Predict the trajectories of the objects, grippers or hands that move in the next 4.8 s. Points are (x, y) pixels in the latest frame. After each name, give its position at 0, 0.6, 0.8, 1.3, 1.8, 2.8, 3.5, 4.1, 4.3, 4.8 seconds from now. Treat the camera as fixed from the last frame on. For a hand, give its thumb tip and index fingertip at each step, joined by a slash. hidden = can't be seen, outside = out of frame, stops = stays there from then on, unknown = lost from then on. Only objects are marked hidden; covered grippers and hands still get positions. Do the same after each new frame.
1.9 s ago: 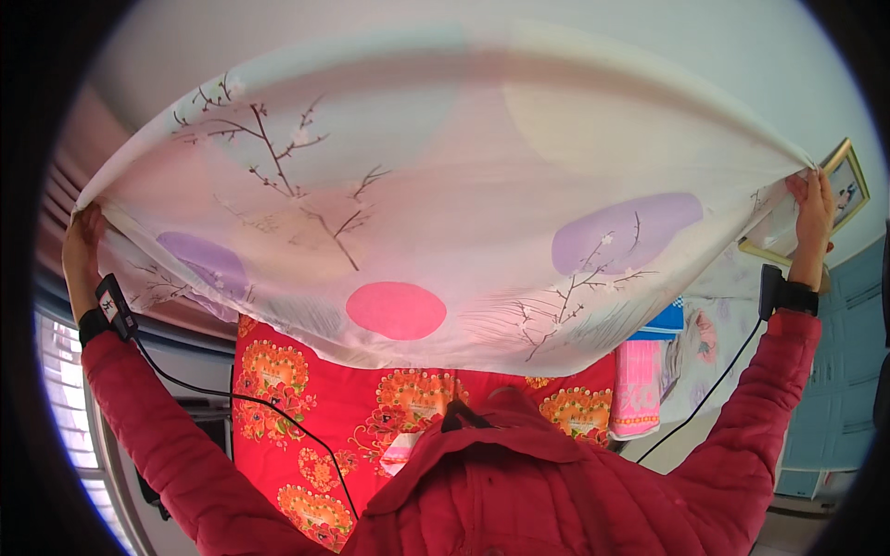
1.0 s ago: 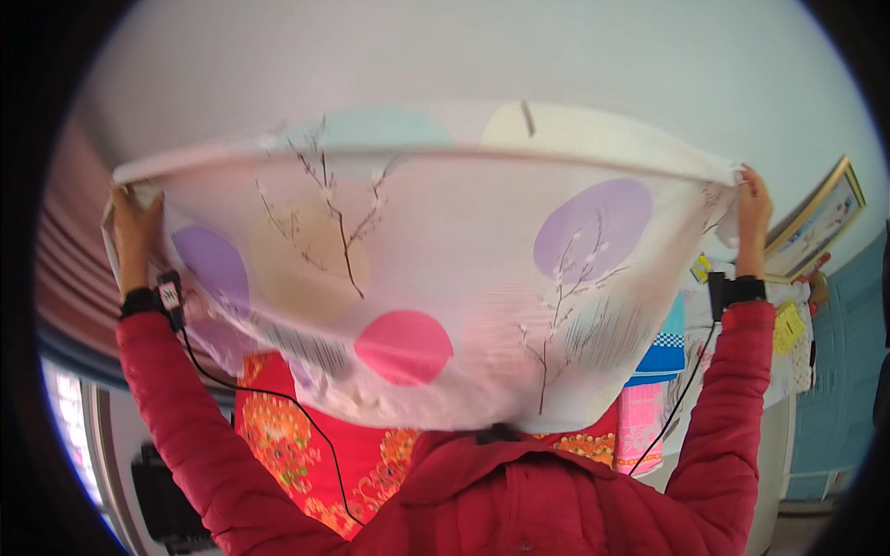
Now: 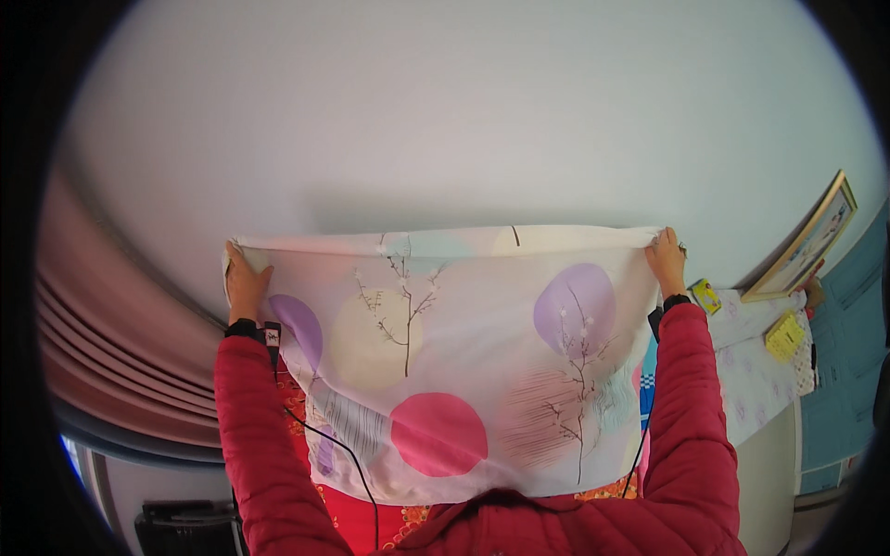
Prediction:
white sheet with colored circles and branch print: (452, 354) (464, 375) (463, 379) (469, 374) (440, 375) (431, 383) (459, 379) (491, 351) (528, 350) (574, 367)
left hand: (267, 268)/(225, 240) (306, 316)/(275, 287) (304, 317)/(288, 298) (329, 343)/(327, 340) (303, 450)/(316, 463) (320, 502)/(318, 502) (324, 384)/(327, 389) (319, 394)/(315, 384) (344, 395)/(336, 385) (371, 360)/(356, 353)
right hand: (651, 247)/(661, 235) (610, 286)/(617, 283) (598, 296)/(601, 288) (557, 308)/(556, 304) (576, 299)/(576, 290) (563, 318)/(558, 308) (607, 368)/(612, 354) (625, 387)/(631, 385) (628, 408)/(626, 413) (615, 401)/(601, 411)

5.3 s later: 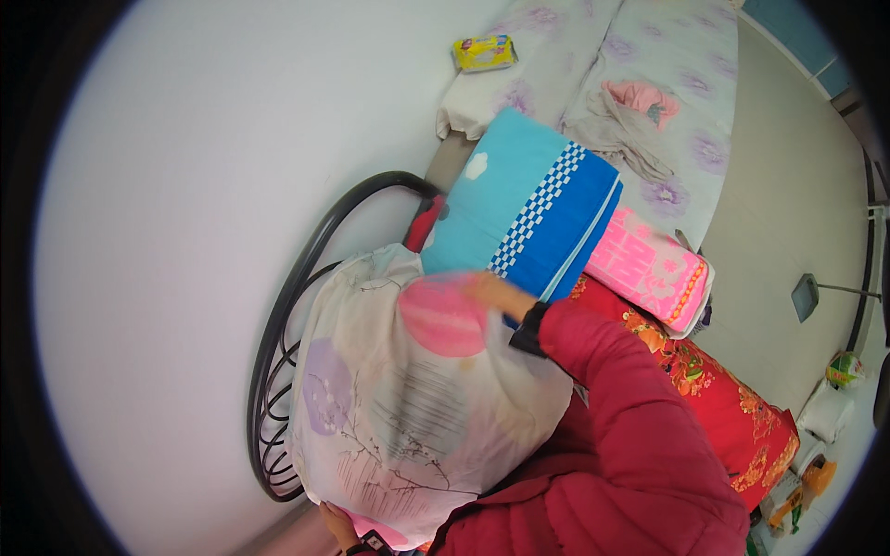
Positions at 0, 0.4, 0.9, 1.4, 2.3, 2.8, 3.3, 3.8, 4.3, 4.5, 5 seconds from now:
white sheet with colored circles and branch print: (389, 438) (385, 436) (352, 470) (349, 480) (370, 451) (370, 451) (370, 451) (350, 453) (381, 419) (383, 400) (379, 396)
left hand: (328, 503)/(321, 500) (347, 500)/(329, 492) (390, 491)/(364, 481) (400, 525)/(389, 527) (432, 479)/(440, 469) (420, 484)/(427, 478) (429, 486)/(434, 480) (376, 510)/(361, 502) (387, 446)/(368, 428) (379, 434)/(359, 416) (383, 436)/(364, 418)
right hand: (463, 286)/(462, 283) (494, 314)/(501, 312) (560, 350)/(556, 335) (382, 417)/(355, 405) (353, 374)/(339, 348) (359, 373)/(344, 349) (364, 389)/(347, 369) (377, 410)/(356, 397) (540, 336)/(548, 319) (520, 357)/(519, 347) (475, 289)/(473, 282)

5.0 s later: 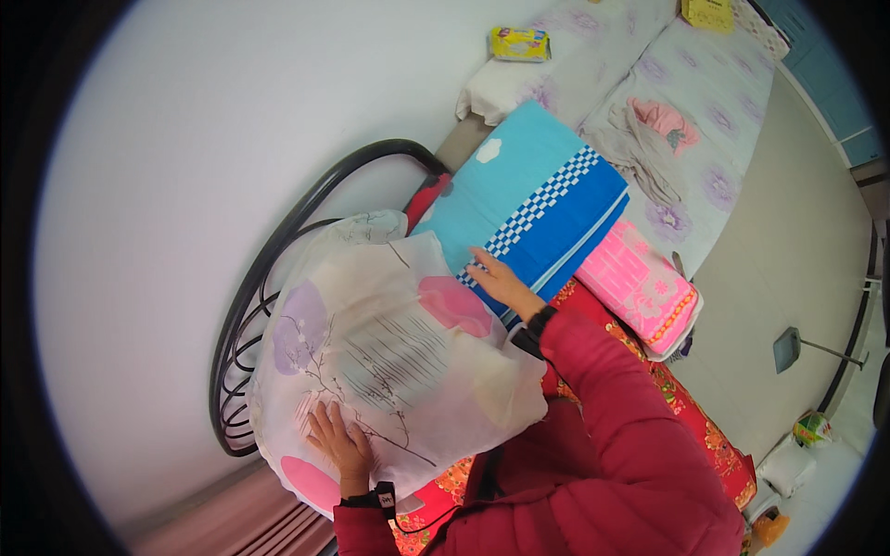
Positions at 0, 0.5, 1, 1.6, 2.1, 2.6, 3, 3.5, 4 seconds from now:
left hand: (353, 428)/(333, 405) (354, 423)/(335, 400) (358, 417)/(338, 395) (357, 415)/(334, 395) (385, 382)/(361, 363) (390, 384)/(365, 364) stops
right hand: (474, 280)/(472, 272) (559, 338)/(561, 337) (622, 425)/(623, 428) (654, 381)/(661, 378) (662, 303)/(663, 296) (643, 301)/(642, 300) (649, 304)/(649, 304) (654, 305)/(655, 303) (655, 304)/(656, 304)

